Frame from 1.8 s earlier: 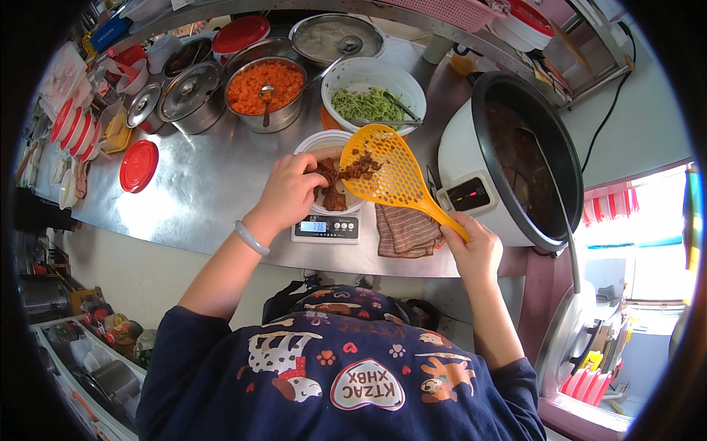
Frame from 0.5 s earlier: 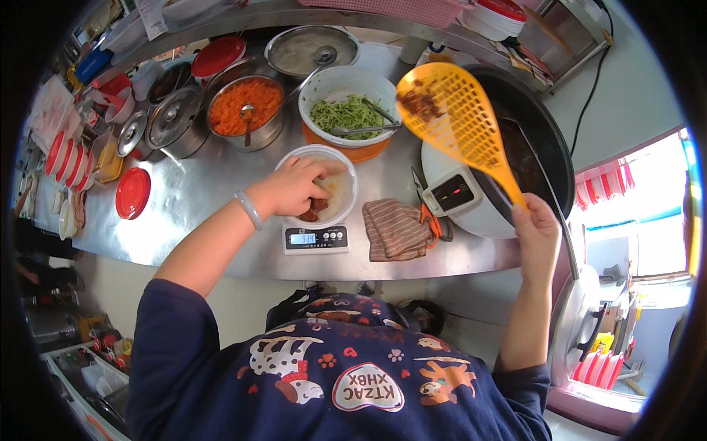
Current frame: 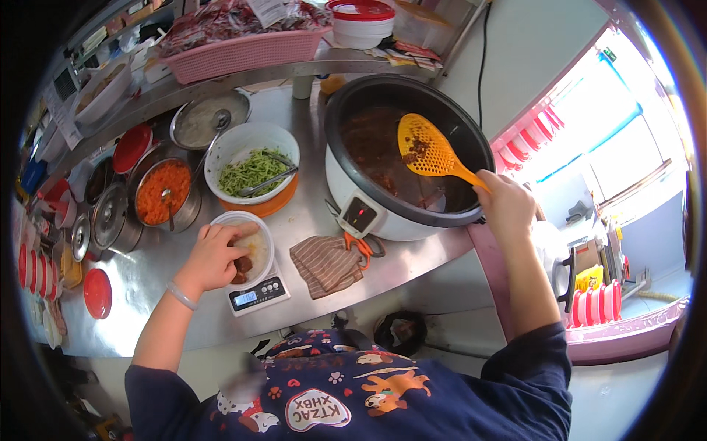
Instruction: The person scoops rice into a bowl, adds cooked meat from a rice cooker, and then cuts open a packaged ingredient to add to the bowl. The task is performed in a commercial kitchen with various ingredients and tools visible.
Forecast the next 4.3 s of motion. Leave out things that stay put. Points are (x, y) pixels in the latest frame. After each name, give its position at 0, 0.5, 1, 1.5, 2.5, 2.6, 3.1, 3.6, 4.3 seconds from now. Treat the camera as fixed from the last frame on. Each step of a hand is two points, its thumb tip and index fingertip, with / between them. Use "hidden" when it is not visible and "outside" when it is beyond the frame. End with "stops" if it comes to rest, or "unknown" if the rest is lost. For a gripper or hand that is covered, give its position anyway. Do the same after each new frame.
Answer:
yellow slotted spoon: (436, 153) (425, 184) stops
left hand: (233, 261)/(247, 255) (335, 275)/(334, 265) (328, 276)/(326, 274) (317, 299)/(312, 294) (317, 418)/(327, 418) (326, 437)/(336, 438) outside outside outside
right hand: (480, 190)/(483, 180) (406, 259)/(397, 243) (346, 272)/(333, 257) (339, 272)/(334, 262) (402, 438)/(405, 438) (398, 439)/(404, 438) outside outside outside

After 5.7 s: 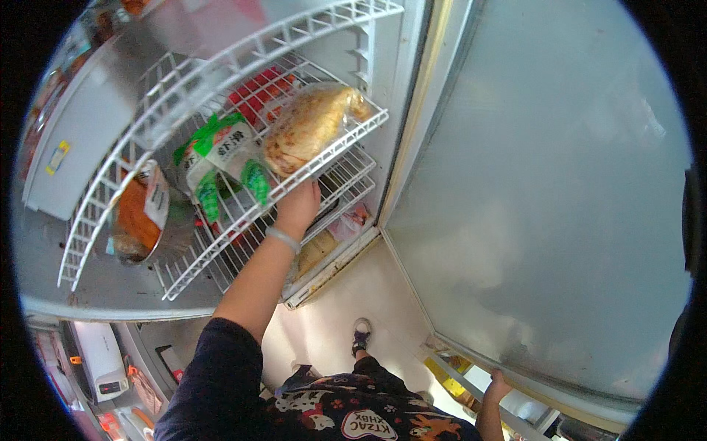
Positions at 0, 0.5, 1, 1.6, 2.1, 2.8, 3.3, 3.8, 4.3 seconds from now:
orange-handled scissors: (129, 374) (129, 374) (129, 374) (129, 374) (129, 374) (129, 374) (129, 374) (137, 343) (214, 323)
refrigerator door: (536, 209) (528, 212) (532, 221) (544, 220) (310, 367) (89, 264) hidden hidden hidden
white and orange food pouch: hidden hidden hidden (312, 298) (198, 374) (170, 288) (135, 351) (153, 368) (164, 293)
left hand: (314, 187)/(306, 163) (316, 192)/(306, 172) (301, 181)/(296, 173) (276, 296)/(281, 287) (194, 377)/(193, 377) (168, 361)/(161, 355) (143, 372)/(146, 357) (151, 389)/(153, 378) (154, 309)/(159, 301)
right hand: (498, 370)/(501, 370) (495, 374)/(509, 366) (492, 375)/(502, 369) (489, 374)/(493, 373) (336, 417)/(331, 403) (167, 284)/(172, 280) (117, 332)/(120, 336) (148, 339)/(146, 334) (224, 335)/(229, 323)

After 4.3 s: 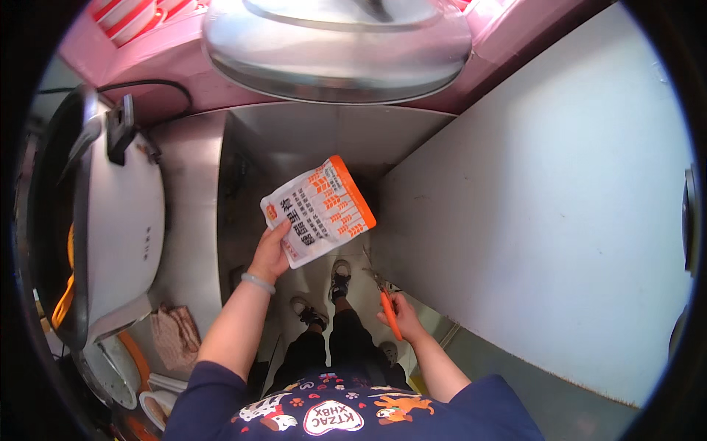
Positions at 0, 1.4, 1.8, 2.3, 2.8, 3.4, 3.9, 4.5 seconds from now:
orange-handled scissors: (384, 300) (353, 241) (358, 221) (275, 257) (167, 303) stops
white and orange food pouch: (318, 212) (317, 210) (325, 211) (293, 259) (182, 376) (163, 358) (179, 362) (180, 431)
left hand: (285, 221)/(293, 211) (295, 211)/(298, 203) (304, 212)/(309, 205) (262, 280)/(283, 253) (193, 404)/(184, 374) (228, 417)/(208, 405) (224, 392)/(208, 377) outside/(176, 433)
right hand: (375, 312)/(384, 299) (344, 253)/(353, 254) (347, 231)/(353, 238) (320, 264)/(326, 259) (220, 374)/(190, 357) (183, 375)/(164, 357) (200, 380)/(178, 358) (197, 439)/(183, 427)

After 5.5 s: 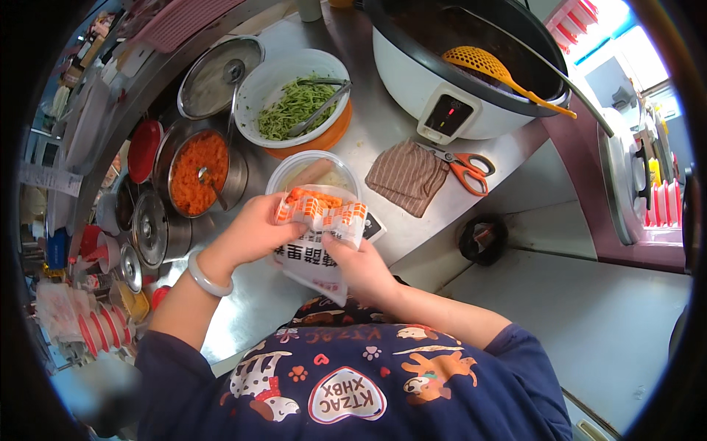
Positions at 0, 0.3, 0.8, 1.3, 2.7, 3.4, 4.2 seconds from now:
white and orange food pouch: (318, 237) (304, 224) (306, 215) (289, 223) (293, 173) (306, 152) (316, 143)
left hand: (307, 230)/(311, 216) (302, 203)/(305, 198) (308, 192)/(305, 190) (300, 186)/(293, 193) (260, 214)/(267, 184) (277, 197)/(282, 176) (259, 176)/(280, 165)
right hand: (322, 238)/(314, 231) (312, 220)/(300, 218) (327, 206)/(309, 210) (308, 219)/(292, 221) (320, 219)/(313, 188) (326, 215)/(319, 166) (341, 195)/(330, 162)

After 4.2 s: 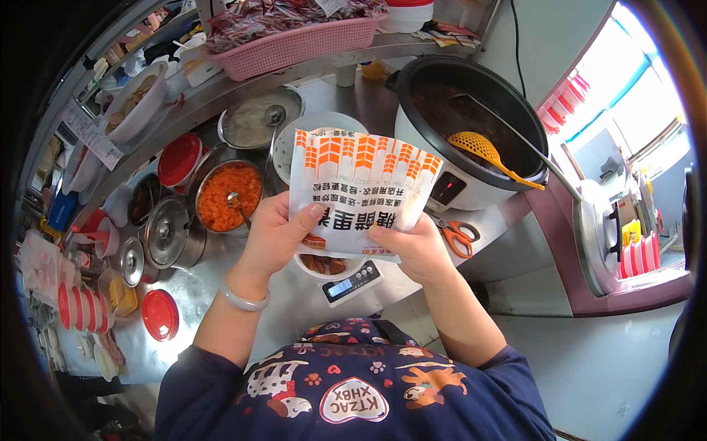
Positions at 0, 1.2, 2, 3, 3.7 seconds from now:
white and orange food pouch: (360, 192) (355, 182) (356, 174) (349, 239) (354, 287)
left hand: (318, 204)/(330, 202) (323, 212)/(329, 191) (333, 222)/(332, 198) (334, 266)/(335, 250) (342, 283)/(346, 260)
right hand: (370, 230)/(364, 207) (364, 220)/(360, 199) (360, 224)/(365, 185) (358, 271)/(357, 243) (365, 287)/(358, 258)

